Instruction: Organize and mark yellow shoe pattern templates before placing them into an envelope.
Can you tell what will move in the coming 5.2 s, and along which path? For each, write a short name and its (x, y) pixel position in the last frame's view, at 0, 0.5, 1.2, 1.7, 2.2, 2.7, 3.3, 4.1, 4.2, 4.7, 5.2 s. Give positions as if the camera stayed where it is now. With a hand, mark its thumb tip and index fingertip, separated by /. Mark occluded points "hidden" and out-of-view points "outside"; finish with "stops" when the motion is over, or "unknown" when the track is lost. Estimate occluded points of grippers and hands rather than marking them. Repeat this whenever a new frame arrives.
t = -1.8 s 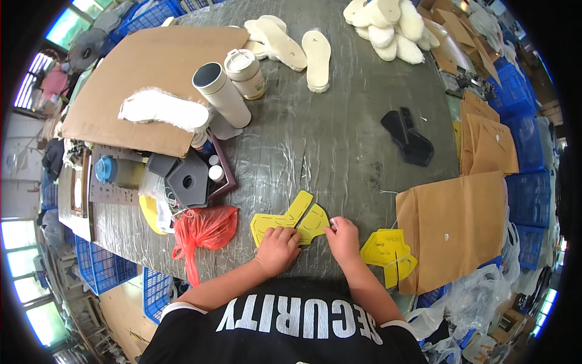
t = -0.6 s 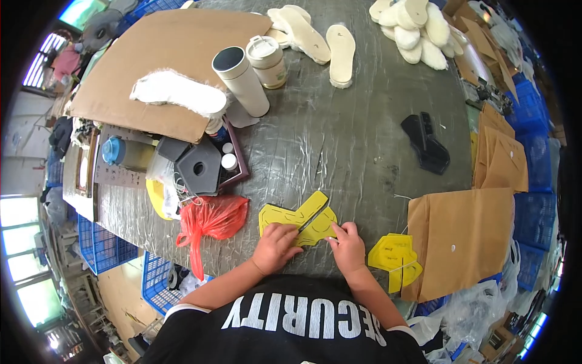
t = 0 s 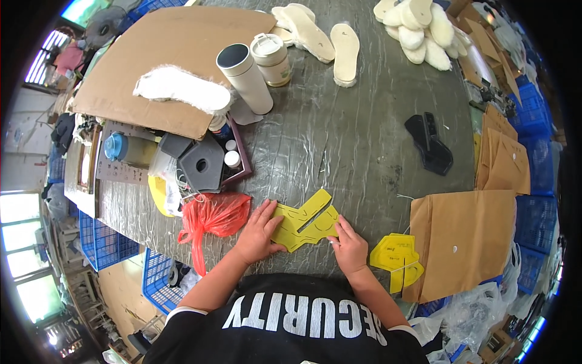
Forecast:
yellow slotted shoe pattern template: (302, 223) (301, 219) (305, 218) (296, 214) (328, 206) (331, 203) (305, 211) (327, 209) (324, 206) (301, 224) (289, 240)
left hand: (282, 250)/(281, 218) (294, 255)/(299, 233) (308, 242)/(311, 233) (315, 238)/(318, 229) (320, 234)/(325, 221) (327, 229)/(332, 218) (326, 238)/(327, 233) (321, 244)/(328, 229) (319, 243)/(326, 229) (301, 248)/(305, 239) (279, 258)/(286, 249)
right hand: (330, 239)/(337, 225) (331, 238)/(336, 225) (335, 234)/(342, 218) (311, 201)/(310, 184) (256, 224)/(249, 213) (237, 218)/(231, 210) (228, 167)/(230, 136) (214, 179)/(205, 158) (223, 175)/(217, 157) (289, 87)/(292, 82) (261, 36)/(252, 44)

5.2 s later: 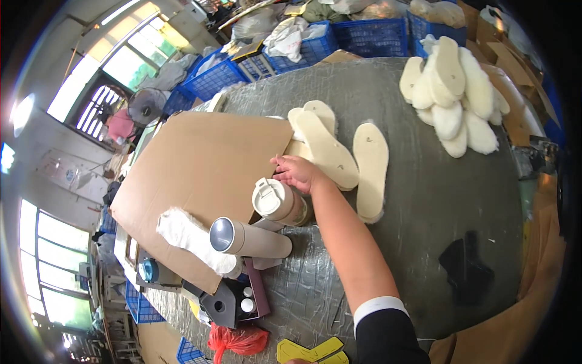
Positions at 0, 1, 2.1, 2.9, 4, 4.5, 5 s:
yellow slotted shoe pattern template: (312, 354) (324, 344) (324, 347) (322, 344) hidden (324, 342) (324, 342)
blue pen: hidden hidden (278, 136) outside outside outside (370, 363)
large brown cardboard sheet: (198, 177) (187, 175) (174, 181) stops
left hand: outside/(307, 361) (317, 363)/(325, 355) outside/(323, 363) outside/(322, 360) unknown
right hand: (276, 156)/(271, 163) (236, 185)/(235, 171) (313, 146)/(294, 131) (360, 360)/(362, 357) (343, 362)/outside (351, 363)/outside (356, 358)/(359, 361)

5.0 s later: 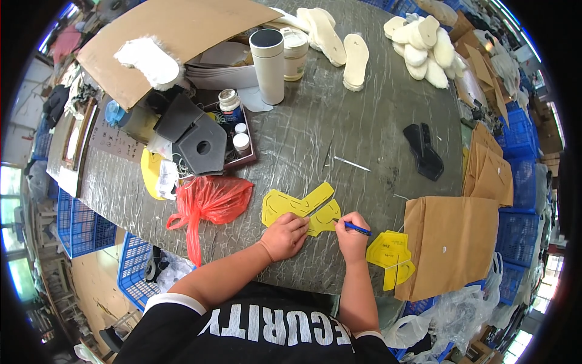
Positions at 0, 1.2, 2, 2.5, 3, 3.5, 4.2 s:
yellow slotted shoe pattern template: (301, 209) (307, 154) (305, 174) stops
blue pen: (355, 227) (374, 263) (361, 228) (348, 240) (350, 247) (361, 246) (354, 257)
dark gray slotted fabric piece: hidden (307, 214) (302, 208) (296, 230) (299, 231) stops
left hand: (303, 235)/(307, 227) (287, 175)/(291, 168) (268, 208)/(260, 184) (261, 208)/(268, 198) (264, 206)/(273, 195) (264, 201)/(277, 188) (283, 198)/(273, 184)
right hand: (339, 223)/(344, 224) (363, 254)/(362, 249) (349, 229)/(350, 217) (333, 253)/(335, 251) (335, 262)/(339, 260) (344, 259)/(348, 256) (343, 264)/(339, 262)

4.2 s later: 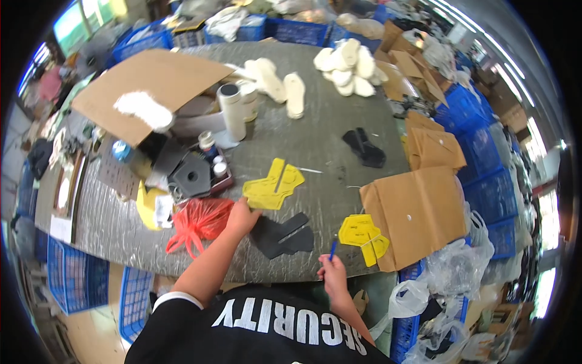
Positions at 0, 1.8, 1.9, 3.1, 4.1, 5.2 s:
thin white marking pen: (309, 170) (309, 170) (309, 170) (309, 170) (309, 170) (329, 219)
blue pen: (333, 249) (439, 216) (439, 222) (400, 297) (189, 124) hidden
dark gray slotted fabric piece: (282, 236) (368, 128) (374, 126) (382, 129) stops
black slotted fabric piece: (364, 148) (421, 187) (421, 192) hidden hidden hidden
left hand: (260, 215)/(250, 206) (346, 123)/(347, 125) (352, 131)/(354, 133) (277, 246)/(281, 247) (183, 133)/(185, 136) (206, 214)/(205, 210)
right hand: (325, 257)/(322, 258) (426, 215)/(432, 209) (424, 221)/(431, 215) (396, 291)/(391, 288) (307, 223)/(299, 229) (333, 214)/(329, 207)

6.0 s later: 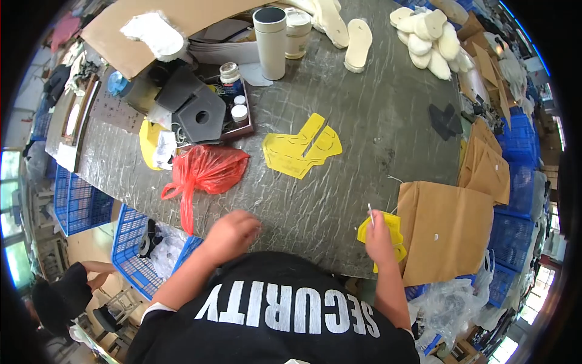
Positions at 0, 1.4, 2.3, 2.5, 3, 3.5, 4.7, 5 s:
thin white marking pen: (371, 216) (344, 235) (330, 231) (332, 233) (354, 213) (338, 215) (332, 218) (328, 217)
red plastic bag: (207, 170) (173, 162) (183, 168) stops
left hand: (253, 232)/(255, 225) (212, 184)/(211, 166) (255, 144)/(249, 140) (253, 141)/(248, 140) (297, 191)/(301, 195) (295, 198)/(302, 198) (291, 194)/(300, 194) (290, 195)/(298, 196)
right hand: (369, 224)/(373, 215) (344, 241)/(346, 236) (331, 237)/(334, 233) (332, 236)/(334, 233) (357, 208)/(343, 203) (336, 211)/(331, 207) (330, 215)/(326, 210) (325, 213)/(322, 209)

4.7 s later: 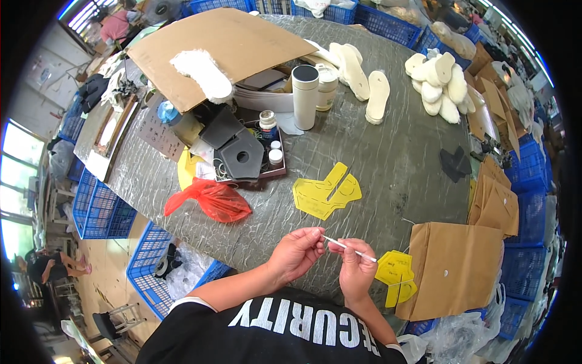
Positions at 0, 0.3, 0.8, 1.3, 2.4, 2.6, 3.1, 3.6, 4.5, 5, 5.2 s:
yellow slotted shoe pattern template: (325, 193) (325, 193) (325, 193) (330, 192) (355, 257) (340, 258) (339, 256) (345, 258) (354, 237) (380, 268) (374, 272)
string-tied bundle of yellow templates: (397, 277) (397, 277) (397, 277) (396, 272) (356, 277) (356, 276) (354, 277) (361, 279) (356, 279) (338, 281) (337, 280)
left hand: (314, 231)/(321, 231) (313, 232)/(319, 233) (268, 187)/(270, 187) (301, 197)/(301, 180) (331, 258)/(341, 239) (322, 246)/(326, 227) (334, 237)/(342, 236) (342, 237)/(345, 238) (327, 225)/(328, 222) (360, 251)/(361, 250) (358, 253)/(360, 250)
right hand: (347, 249)/(343, 245) (343, 248)/(340, 244) (318, 250)/(322, 235) (392, 285)/(395, 284) (362, 274)/(362, 275) (358, 274)/(360, 276) (356, 272)/(357, 269) (340, 287)/(360, 273) (347, 284)/(355, 278) (337, 283)/(339, 281) (338, 284)/(341, 282)

